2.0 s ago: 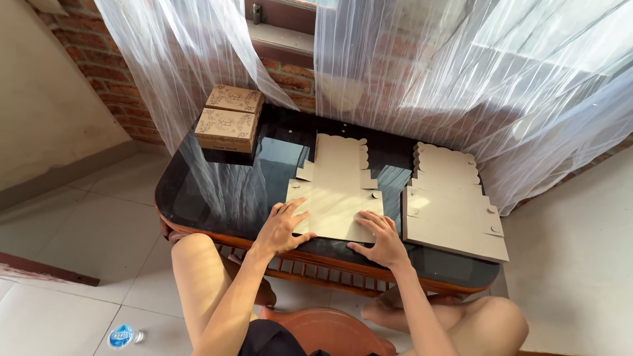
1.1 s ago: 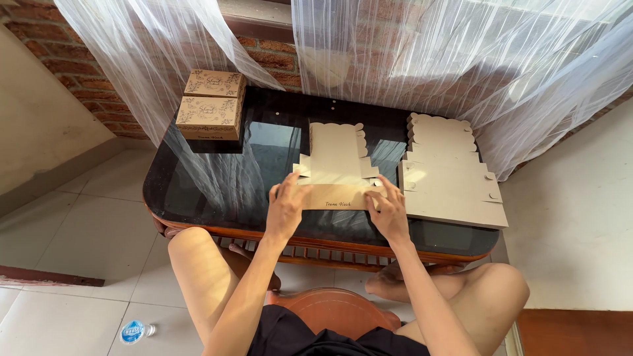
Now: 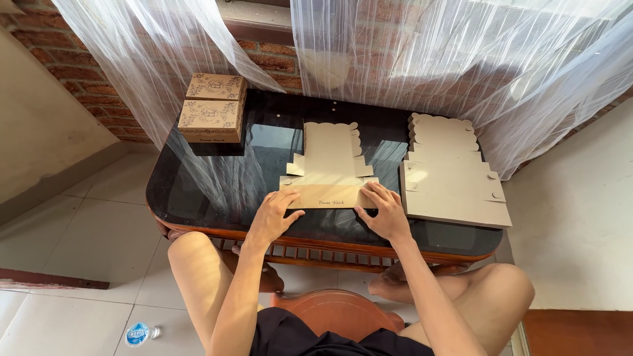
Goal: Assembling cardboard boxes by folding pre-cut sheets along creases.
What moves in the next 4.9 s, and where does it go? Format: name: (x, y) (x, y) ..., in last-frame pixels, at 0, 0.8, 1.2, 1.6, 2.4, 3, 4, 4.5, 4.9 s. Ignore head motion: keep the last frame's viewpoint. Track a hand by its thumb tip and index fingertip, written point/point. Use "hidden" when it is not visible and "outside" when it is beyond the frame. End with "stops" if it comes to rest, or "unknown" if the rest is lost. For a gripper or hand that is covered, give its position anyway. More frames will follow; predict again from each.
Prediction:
flat die-cut cardboard box sheet: (329, 173) (331, 182) (330, 183) (333, 184) (331, 185) (327, 184) (326, 184) (324, 187) (327, 195)
left hand: (303, 211)/(299, 197) (300, 189)/(288, 191) (297, 204)/(294, 203) (297, 211)/(295, 206) (312, 198)/(310, 187) (308, 196)/(309, 184) (307, 203)/(298, 181) (273, 181)/(297, 174) (299, 192)/(301, 184)
right hand: (356, 208)/(362, 190) (372, 198)/(387, 177) (365, 203)/(387, 176) (376, 195)/(388, 187) (365, 197)/(364, 186) (342, 203)/(352, 181) (331, 212)/(348, 174) (351, 217)/(342, 207) (344, 242)/(336, 226)

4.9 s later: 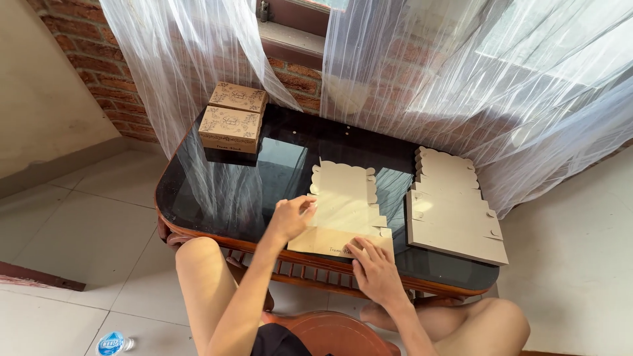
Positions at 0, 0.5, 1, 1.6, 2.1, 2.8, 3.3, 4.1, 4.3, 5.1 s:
left hand: (316, 207)/(317, 200) (332, 228)/(336, 216) (332, 228)/(335, 214) (332, 227)/(336, 214) (334, 200)/(331, 184) (362, 192)/(349, 175) (329, 190)/(318, 170) (341, 235)/(315, 200) (341, 235)/(315, 199) (336, 232)/(326, 184)
right hand: (354, 262)/(347, 245) (352, 198)/(353, 179) (340, 188)/(351, 165) (351, 192)/(356, 175) (353, 195)/(355, 179) (352, 196)/(362, 178) (353, 194)/(370, 179) (355, 179)/(359, 179) (359, 175)/(365, 169) (365, 207)/(365, 207)

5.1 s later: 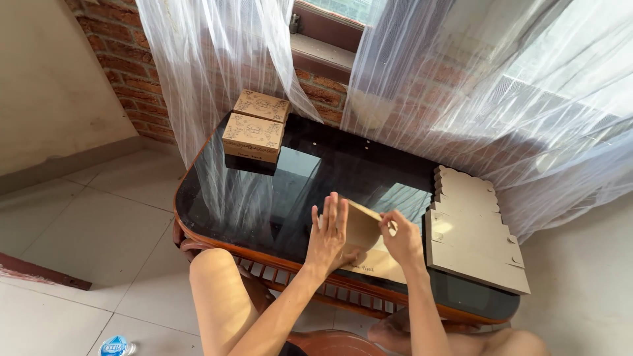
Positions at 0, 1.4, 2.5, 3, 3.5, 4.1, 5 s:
flat die-cut cardboard box sheet: (363, 240) (358, 241) (363, 241) (365, 241) (375, 238) (367, 224) (369, 218)
left hand: (350, 250)/(345, 201) (376, 239)/(384, 222) (357, 248)/(353, 221) (356, 244)/(354, 225) (369, 209)/(343, 209) (360, 211)/(354, 198) (370, 218)/(365, 208)
right hand: (382, 226)/(382, 226) (383, 238)/(390, 220) (386, 236)/(393, 219) (388, 237)/(394, 220) (399, 234)/(410, 217) (391, 242)/(397, 246) (388, 269)/(392, 265)

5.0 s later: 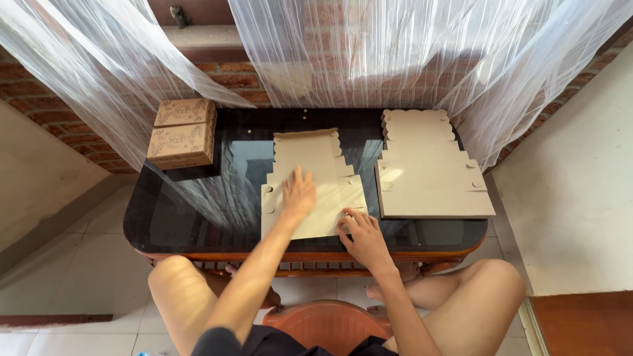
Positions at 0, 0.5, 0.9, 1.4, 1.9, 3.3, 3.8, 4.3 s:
left hand: (315, 187)/(310, 178) (326, 212)/(316, 193) (329, 208)/(318, 195) (323, 217)/(318, 195) (322, 214)/(317, 195) (318, 215)/(317, 196) (321, 212)/(314, 184) (321, 209)/(319, 192)
right hand: (339, 232)/(341, 227) (345, 220)/(365, 207) (336, 223)/(328, 215) (330, 232)/(334, 213) (327, 240)/(333, 216) (334, 224)/(350, 198) (324, 232)/(328, 211) (323, 226)/(330, 205)

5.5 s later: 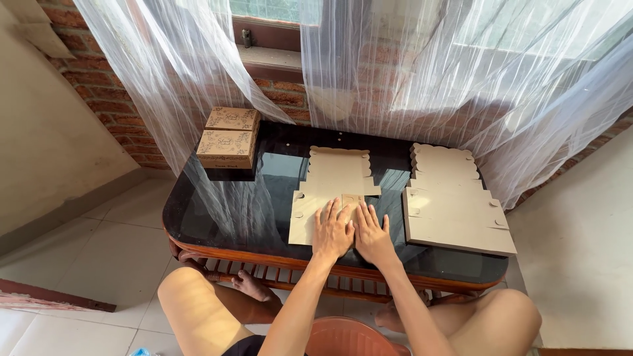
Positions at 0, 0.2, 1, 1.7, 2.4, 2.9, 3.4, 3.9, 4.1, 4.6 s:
flat die-cut cardboard box sheet: (335, 200) (334, 201) (334, 200) (331, 210) (332, 209) (330, 210) (331, 208) (328, 210) (328, 222) (325, 224)
right hand: (355, 227)/(357, 208) (355, 243)/(358, 224) (364, 202)/(375, 188) (355, 208)/(355, 207) (352, 206)/(357, 190) (361, 210)/(361, 220) (356, 196)/(370, 187) (354, 198)/(360, 188) (362, 198)/(360, 196) (369, 201)/(364, 192)

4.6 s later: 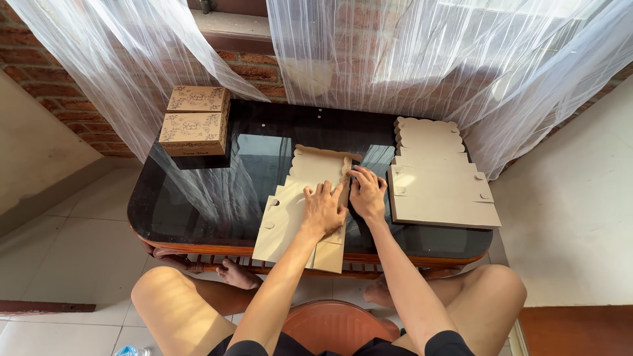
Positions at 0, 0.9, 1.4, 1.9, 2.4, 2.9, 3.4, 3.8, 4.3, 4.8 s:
flat die-cut cardboard box sheet: (310, 209) (310, 207) (309, 207) (309, 205) (308, 203) (310, 201) (317, 204) (318, 204) (322, 195) (345, 175)
left hand: (340, 209)/(343, 185) (343, 207)/(342, 187) (342, 207)/(341, 185) (337, 202)/(342, 183) (316, 182)/(317, 166) (300, 175)/(303, 164) (303, 173)/(306, 164) (306, 174)/(308, 165) (319, 180)/(321, 173) (276, 205)/(281, 200)
right hand: (354, 181)/(348, 172) (343, 175)/(349, 160) (337, 172)/(346, 157) (341, 201)/(344, 185) (355, 220)/(350, 201) (303, 230)/(307, 203) (323, 203)/(345, 186) (321, 199)/(341, 181) (323, 209)/(332, 184) (340, 190)/(337, 178)

